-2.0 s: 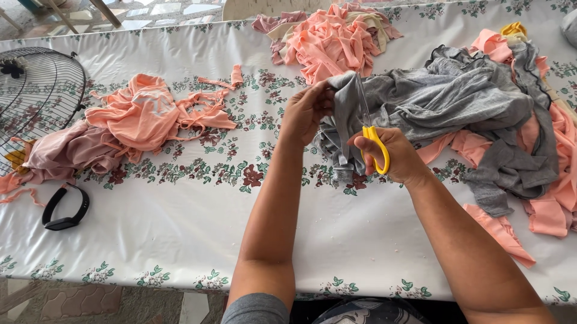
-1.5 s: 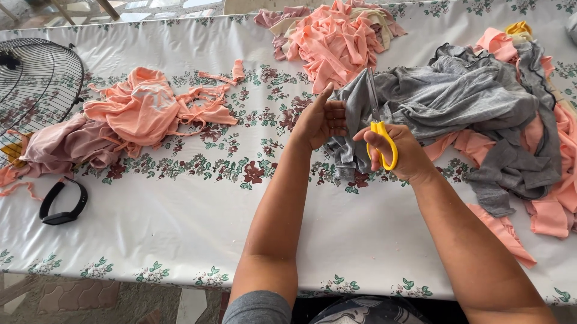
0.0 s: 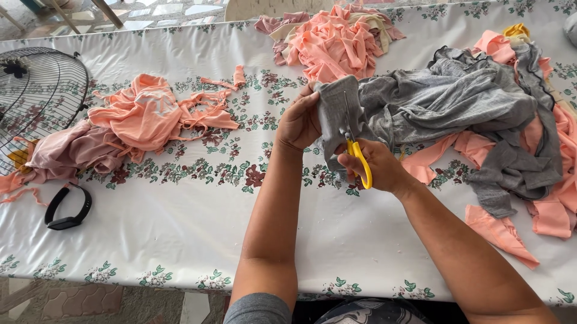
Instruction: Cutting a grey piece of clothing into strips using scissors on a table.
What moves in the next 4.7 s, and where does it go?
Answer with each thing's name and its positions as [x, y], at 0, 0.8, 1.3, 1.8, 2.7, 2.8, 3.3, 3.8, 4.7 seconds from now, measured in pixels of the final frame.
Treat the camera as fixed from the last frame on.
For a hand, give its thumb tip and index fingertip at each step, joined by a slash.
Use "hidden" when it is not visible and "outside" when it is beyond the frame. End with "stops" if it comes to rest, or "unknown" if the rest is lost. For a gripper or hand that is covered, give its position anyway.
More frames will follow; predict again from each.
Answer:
yellow-handled scissors: [352, 145] [360, 137] [363, 136] [364, 138] [353, 148] [352, 148] [355, 147] [354, 145] [360, 139]
left hand: [316, 91]/[318, 90] [322, 91]/[336, 111] [326, 87]/[348, 103] [325, 91]/[338, 104] [319, 90]/[320, 90] [320, 94]/[322, 90] [319, 83]/[333, 86] [314, 84]/[327, 83] [327, 87]/[337, 93]
right hand: [342, 159]/[339, 161] [349, 144]/[351, 153] [354, 141]/[355, 154] [352, 142]/[354, 156] [342, 158]/[345, 168] [342, 160]/[343, 166] [343, 160]/[341, 158] [345, 157]/[345, 162] [346, 150]/[349, 156]

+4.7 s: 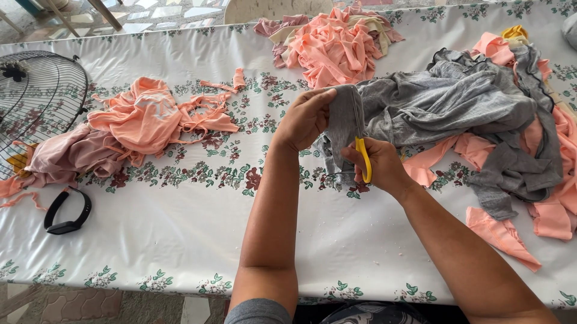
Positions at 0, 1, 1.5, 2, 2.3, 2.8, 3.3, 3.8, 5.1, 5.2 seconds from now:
yellow-handled scissors: [360, 141] [354, 146] [358, 142] [359, 142] [358, 141] [353, 146] [349, 151] [363, 140] stops
left hand: [327, 89]/[337, 95] [322, 81]/[326, 83] [337, 90]/[338, 92] [327, 81]/[328, 100] [328, 87]/[343, 106] [308, 88]/[307, 91] [308, 87]/[309, 87] [335, 101]/[335, 100] [324, 93]/[350, 110] [323, 93]/[352, 112]
right hand: [346, 153]/[349, 158] [346, 155]/[341, 159] [348, 150]/[344, 154] [344, 150]/[349, 159] [345, 150]/[350, 158] [339, 156]/[344, 164] [340, 160]/[340, 169] [352, 147]/[351, 163] [348, 147]/[352, 157] [347, 148]/[352, 158]

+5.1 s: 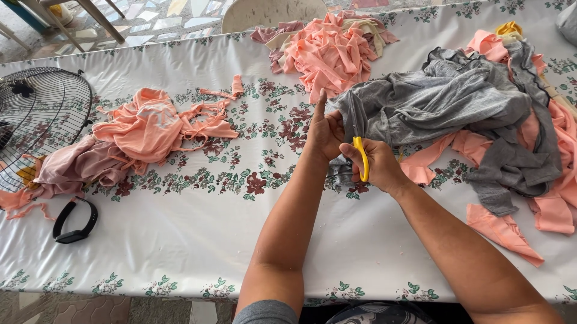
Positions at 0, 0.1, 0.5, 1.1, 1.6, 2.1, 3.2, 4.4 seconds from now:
yellow-handled scissors: [357, 140] [356, 142] [349, 147] [370, 136] [424, 116] [400, 113] [428, 113] [453, 108]
grey garment: [426, 108] [425, 108] [422, 107] [421, 105] [421, 109] [439, 106] [450, 102] [431, 102]
left hand: [320, 96]/[347, 112] [320, 96]/[349, 114] [318, 94]/[325, 98] [312, 104]/[317, 84] [317, 123]/[313, 79] [360, 126]/[379, 111] [360, 107]/[365, 112] [376, 115]/[374, 124]
right hand: [346, 148]/[350, 157] [344, 149]/[350, 159] [338, 159]/[343, 168] [350, 138]/[358, 134] [411, 124]/[427, 108] [378, 124]/[402, 97] [394, 118]/[413, 103] [422, 110]/[446, 96]

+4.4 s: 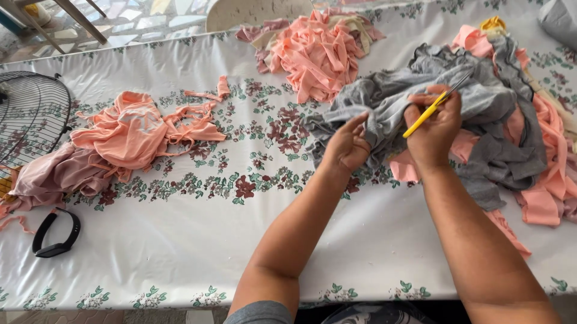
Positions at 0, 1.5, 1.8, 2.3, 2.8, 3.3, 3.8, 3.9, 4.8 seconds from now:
yellow-handled scissors: [436, 103] [415, 104] [383, 118] [362, 151] [354, 141] [351, 143] [349, 143] stops
grey garment: [415, 97] [431, 95] [419, 100] [416, 103] [416, 101] [414, 102] [411, 103] stops
left hand: [362, 112]/[360, 121] [301, 91]/[309, 89] [296, 92]/[304, 85] [302, 93]/[309, 84] [324, 111]/[323, 87] [313, 115]/[316, 87] [325, 116]/[320, 84] [329, 116]/[321, 81] [323, 122]/[319, 84]
right hand: [407, 105]/[429, 91] [393, 117]/[406, 99] [366, 138]/[370, 117] [353, 164]/[355, 170] [343, 155]/[342, 149] [342, 156]/[337, 151] [345, 156]/[341, 166] [343, 156]/[342, 165] [336, 157]/[336, 153]

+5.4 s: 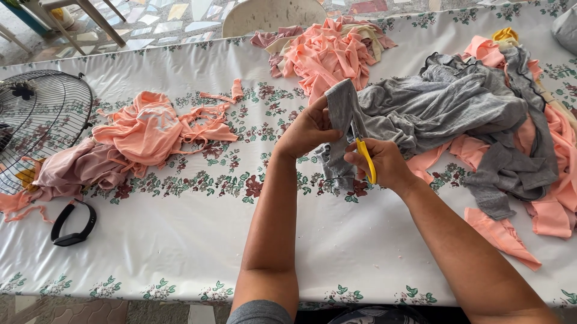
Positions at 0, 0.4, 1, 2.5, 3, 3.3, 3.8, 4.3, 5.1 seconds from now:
yellow-handled scissors: [360, 144] [361, 143] [362, 142] [354, 147] [353, 152] [349, 152] [358, 142] [357, 144] [411, 113]
grey garment: [426, 110] [426, 110] [426, 111] [421, 110] [418, 112] [425, 112] [431, 107] [430, 108] [402, 108]
left hand: [341, 136]/[343, 97] [339, 140]/[342, 102] [338, 152]/[346, 112] [310, 92]/[313, 97] [305, 92]/[307, 94] [319, 96]/[320, 98] [341, 102]/[341, 105] [325, 104]/[336, 116] [301, 90]/[309, 88]
right hand: [349, 159]/[348, 153] [348, 157]/[349, 153] [349, 155]/[350, 152] [345, 159]/[346, 162] [345, 162]/[341, 165] [340, 161]/[339, 167] [346, 149]/[346, 156] [345, 150]/[352, 163] [393, 128]/[418, 107]

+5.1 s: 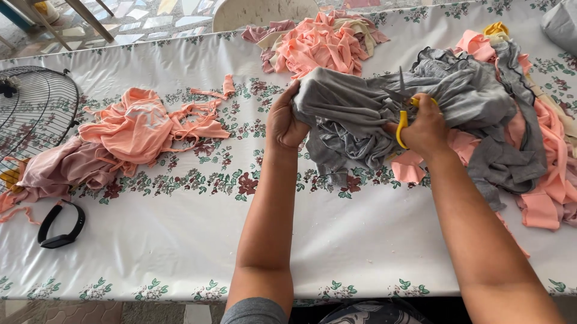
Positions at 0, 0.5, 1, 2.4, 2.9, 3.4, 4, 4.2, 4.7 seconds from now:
yellow-handled scissors: [405, 108] [408, 88] [448, 49] [439, 32] [440, 29] [433, 32] [372, 141] [367, 155] [362, 146]
grey garment: [397, 103] [386, 99] [398, 94] [401, 100] [403, 100] [396, 98] [409, 94] [409, 95] [420, 94]
left hand: [295, 85]/[304, 83] [276, 85]/[284, 76] [320, 95]/[346, 94] [341, 106]/[347, 108] [353, 94]/[376, 98] [330, 93]/[334, 75] [296, 77]/[318, 70] [294, 77]/[316, 67] [316, 84]/[332, 71]
right hand: [387, 123]/[411, 102] [391, 89]/[396, 84] [417, 49]/[430, 44] [405, 46]/[422, 28] [408, 39]/[424, 22] [403, 45]/[421, 26] [367, 157]/[357, 147] [361, 171]/[355, 164] [350, 161]/[347, 151]

